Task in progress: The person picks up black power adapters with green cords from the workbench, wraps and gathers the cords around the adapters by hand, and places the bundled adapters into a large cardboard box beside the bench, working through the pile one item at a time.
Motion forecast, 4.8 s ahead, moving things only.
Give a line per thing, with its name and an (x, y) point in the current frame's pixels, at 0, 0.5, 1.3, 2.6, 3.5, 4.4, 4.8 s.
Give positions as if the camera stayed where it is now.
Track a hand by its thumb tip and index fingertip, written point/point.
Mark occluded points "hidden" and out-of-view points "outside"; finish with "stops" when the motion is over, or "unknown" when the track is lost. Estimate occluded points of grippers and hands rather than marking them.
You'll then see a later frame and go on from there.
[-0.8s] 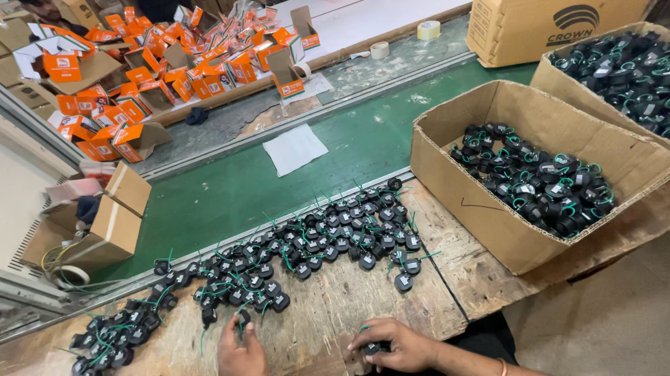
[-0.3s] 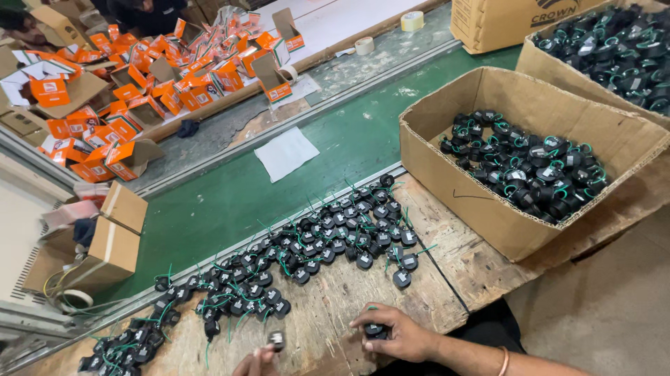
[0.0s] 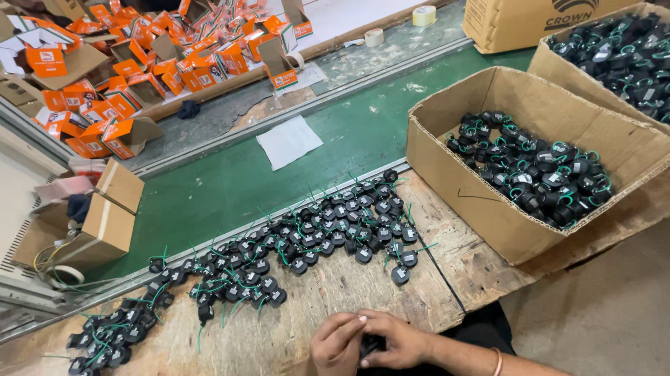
bunch of black adapters with green cords: (372, 344) (372, 330) (375, 348) (381, 332) (377, 336) (372, 307) (373, 307)
black adapter with green cord: (297, 335) (339, 346) (364, 346) hidden hidden hidden hidden
black adapter with green cord: (260, 299) (260, 299) (260, 299) (260, 324) (357, 331) hidden hidden
black adapter with green cord: (277, 297) (277, 297) (277, 297) (277, 297) (277, 297) (274, 294) (261, 321)
left hand: (363, 319)/(363, 312) (327, 334)/(333, 327) (369, 344)/(363, 337) (251, 319)/(249, 310) (361, 330)/(346, 331) (269, 297)/(264, 292) (301, 301)/(295, 293)
right hand: (358, 368)/(345, 331) (361, 352)/(350, 333) (369, 374)/(363, 349) (363, 358)/(358, 334) (364, 346)/(355, 327) (370, 312)/(353, 294) (369, 313)/(353, 295)

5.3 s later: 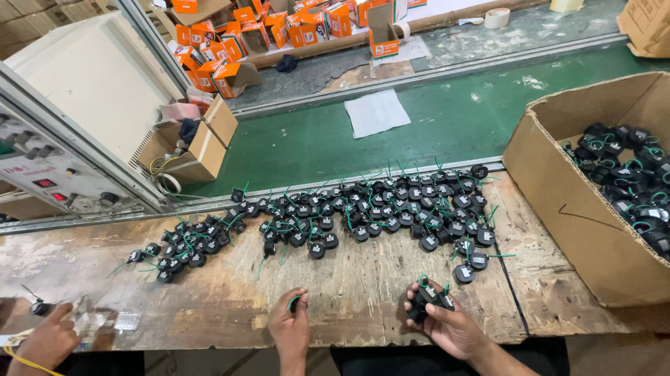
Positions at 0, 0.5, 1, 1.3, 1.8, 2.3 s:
black adapter with green cord: (295, 304) (421, 309) hidden hidden hidden hidden
black adapter with green cord: (316, 251) (316, 251) (316, 251) (322, 251) (357, 279) (401, 313)
left hand: (306, 291)/(302, 283) (413, 292)/(416, 284) (392, 291)/(381, 283) (332, 257)/(316, 241) (356, 279)/(358, 268) (391, 294)/(392, 294)

